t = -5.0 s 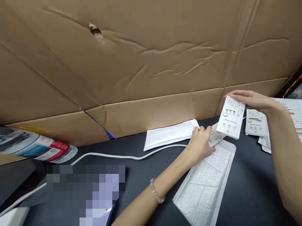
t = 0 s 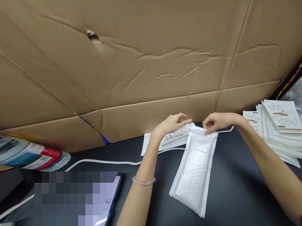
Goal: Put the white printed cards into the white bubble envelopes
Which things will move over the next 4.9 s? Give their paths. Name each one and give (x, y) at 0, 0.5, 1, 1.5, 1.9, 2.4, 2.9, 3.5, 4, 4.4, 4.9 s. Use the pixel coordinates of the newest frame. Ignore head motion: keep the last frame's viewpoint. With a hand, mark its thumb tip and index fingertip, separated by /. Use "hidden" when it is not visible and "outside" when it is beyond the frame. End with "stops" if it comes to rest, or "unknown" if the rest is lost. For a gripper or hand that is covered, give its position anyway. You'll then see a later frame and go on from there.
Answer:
white Hello Kitty printed card pack: (176, 132) (185, 130) (205, 118) (204, 114) (198, 109) (201, 107) (204, 104) (198, 109) hidden hidden hidden
white bubble envelope: (168, 140) (168, 140) (169, 139) (167, 138) (162, 136) (165, 134) (173, 133) (178, 136) (178, 125) (178, 131) (179, 133)
left hand: (191, 124)/(189, 120) (186, 140)/(185, 125) (192, 141)/(190, 120) (187, 140)/(186, 125) (183, 129)/(183, 116) (185, 127)/(184, 110) (189, 111)/(191, 112) (188, 107)/(185, 113) (182, 97)/(184, 102) (182, 107)/(184, 102) (184, 105)/(185, 106)
right hand: (204, 135)/(210, 133) (198, 123)/(204, 124) (207, 106)/(207, 105) (209, 101)/(210, 102) (208, 96)/(209, 97) (210, 94)/(209, 97) (210, 92)/(208, 94) (201, 96)/(203, 94) (189, 111)/(189, 94) (191, 112)/(183, 104) (191, 111)/(185, 103)

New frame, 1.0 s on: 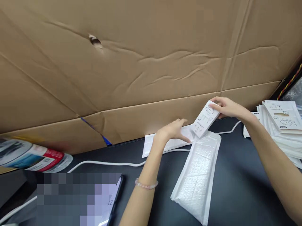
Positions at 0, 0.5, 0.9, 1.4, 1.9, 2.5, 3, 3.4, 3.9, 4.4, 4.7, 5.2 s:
white Hello Kitty printed card pack: (206, 119) (204, 115) (199, 110) (201, 108) (205, 105) (198, 110) hidden hidden hidden hidden hidden hidden
white bubble envelope: (170, 141) (168, 139) (163, 137) (165, 136) (173, 134) (178, 137) (178, 126) (177, 133) (178, 135) (178, 132) (161, 130) (171, 142)
white bubble envelope with loose flap strip: (197, 176) (197, 176) (197, 176) (197, 176) (197, 176) (197, 176) (197, 176) (197, 176) (197, 176) (197, 176) (197, 176) (205, 177)
left hand: (193, 142)/(190, 121) (188, 141)/(187, 126) (184, 130)/(183, 118) (186, 129)/(184, 111) (189, 112)/(191, 113) (188, 108)/(186, 114) (182, 99)/(184, 103) (182, 109)/(184, 103) (184, 106)/(185, 107) (183, 108)/(182, 115) (179, 109)/(176, 110) (188, 121)/(188, 119)
right hand: (207, 107)/(207, 106) (209, 102)/(210, 103) (208, 97)/(210, 98) (210, 95)/(210, 98) (211, 93)/(208, 95) (201, 97)/(203, 95) (189, 112)/(189, 95) (191, 113)/(183, 106) (191, 112)/(186, 104) (189, 107)/(190, 110) (183, 122)/(191, 124) (205, 131)/(210, 131)

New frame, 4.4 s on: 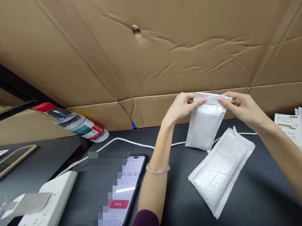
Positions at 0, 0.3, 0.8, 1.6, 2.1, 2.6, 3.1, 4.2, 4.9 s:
white Hello Kitty printed card pack: hidden hidden hidden hidden hidden hidden hidden (254, 89) (214, 142)
white bubble envelope: (206, 122) (187, 118) (196, 131) (196, 131) (196, 131) (196, 131) (196, 131) (196, 131) (188, 128)
white bubble envelope with loose flap strip: (222, 171) (222, 171) (219, 172) (231, 133) (219, 107) (213, 113) (209, 122) (207, 115) (216, 154)
left hand: (210, 100)/(205, 107) (204, 101)/(200, 102) (208, 115)/(208, 114) (226, 143)/(230, 131) (213, 119)/(206, 116) (210, 121)/(200, 120) (213, 125)/(211, 120) (201, 122)/(201, 115) (194, 132)/(194, 122)
right hand: (216, 99)/(214, 104) (206, 114)/(213, 117) (224, 128)/(229, 129) (237, 94)/(238, 90) (243, 95)/(236, 94) (238, 104)/(236, 101) (234, 117)/(226, 118) (264, 78)/(261, 84) (222, 127)/(223, 127)

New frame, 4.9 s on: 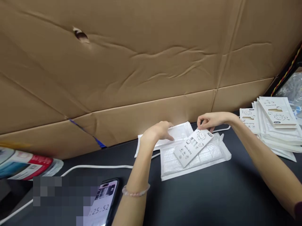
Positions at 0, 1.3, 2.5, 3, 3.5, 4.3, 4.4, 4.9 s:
white Hello Kitty printed card pack: (193, 146) (195, 152) (195, 152) (195, 152) (198, 152) (161, 139) stops
white Hello Kitty printed card pack: hidden hidden (205, 106) (207, 110) (211, 107) (216, 103) (217, 104) (214, 104)
white bubble envelope: (165, 137) (172, 134) (177, 132) (158, 144) stops
white bubble envelope with loose flap strip: (193, 156) (193, 156) (193, 156) (193, 156) (193, 156) (195, 157) (196, 157) (182, 154)
left hand: (174, 140)/(174, 128) (188, 135)/(187, 118) (175, 146)/(170, 129) (185, 144)/(180, 124) (203, 163)/(197, 148) (217, 156)/(207, 139) (221, 166)/(211, 142) (206, 134)/(198, 112)
right hand: (199, 129)/(201, 128) (197, 126)/(196, 125) (215, 97)/(216, 92) (216, 101)/(214, 100) (221, 96)/(218, 95) (228, 92)/(224, 92) (228, 91)/(224, 91) (222, 83)/(221, 88)

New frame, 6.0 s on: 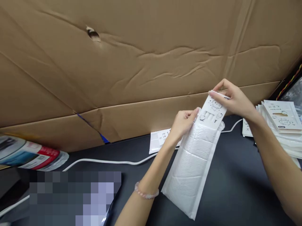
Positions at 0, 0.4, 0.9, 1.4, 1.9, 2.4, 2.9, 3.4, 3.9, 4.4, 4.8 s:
white Hello Kitty printed card pack: (165, 137) (165, 137) (165, 137) (165, 137) (179, 132) (194, 115) (206, 112) (204, 92) (205, 90) (208, 87) (192, 101)
white bubble envelope: (162, 141) (162, 141) (162, 141) (162, 141) (162, 141) (162, 141) (172, 139) (167, 130) (168, 128) (168, 124) (171, 131)
white bubble envelope with loose flap strip: (192, 163) (184, 143) (185, 146) (190, 153) (209, 152) (204, 157) stops
left hand: (202, 108)/(198, 124) (179, 94)/(179, 110) (180, 95)/(188, 100) (198, 114)/(199, 117) (180, 143)/(180, 129) (199, 121)/(195, 106) (195, 141)/(190, 128) (184, 122)/(178, 111) (179, 96)/(185, 109) (171, 90)/(175, 105) (181, 85)/(189, 101)
right hand: (208, 95)/(214, 94) (188, 122)/(186, 122) (195, 113)/(187, 110) (198, 117)/(196, 117) (216, 126)/(221, 126) (197, 110)/(198, 110) (209, 102)/(209, 101) (222, 79)/(220, 81) (224, 78)/(220, 75) (231, 77)/(228, 64) (214, 87)/(222, 70)

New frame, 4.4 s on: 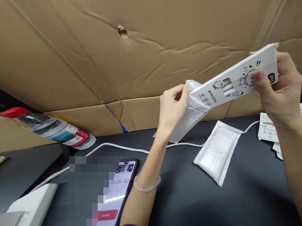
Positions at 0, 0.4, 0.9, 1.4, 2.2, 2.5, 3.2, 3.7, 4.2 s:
white Hello Kitty printed card pack: (235, 82) (224, 93) hidden hidden hidden hidden hidden hidden hidden
white bubble envelope: (187, 117) (195, 121) (208, 106) (210, 138) (205, 136) (198, 119) (183, 132) (192, 134) (187, 135)
white bubble envelope with loose flap strip: (218, 152) (218, 152) (218, 152) (218, 152) (218, 152) (218, 152) (216, 153) (219, 153) (224, 135)
left hand: (190, 85)/(191, 100) (202, 80)/(207, 96) (199, 78)/(199, 79) (210, 118)/(205, 109) (208, 99)/(200, 107) (204, 102)/(203, 105) (194, 121)/(189, 124) (202, 123)/(198, 126) (217, 115)/(215, 117)
right hand: (255, 73)/(252, 59) (236, 83)/(247, 66) (212, 96)/(240, 52) (223, 111)/(216, 107) (210, 107)/(212, 110) (212, 100)/(213, 105) (217, 125)/(223, 126) (226, 128)/(227, 127) (227, 103)/(233, 107)

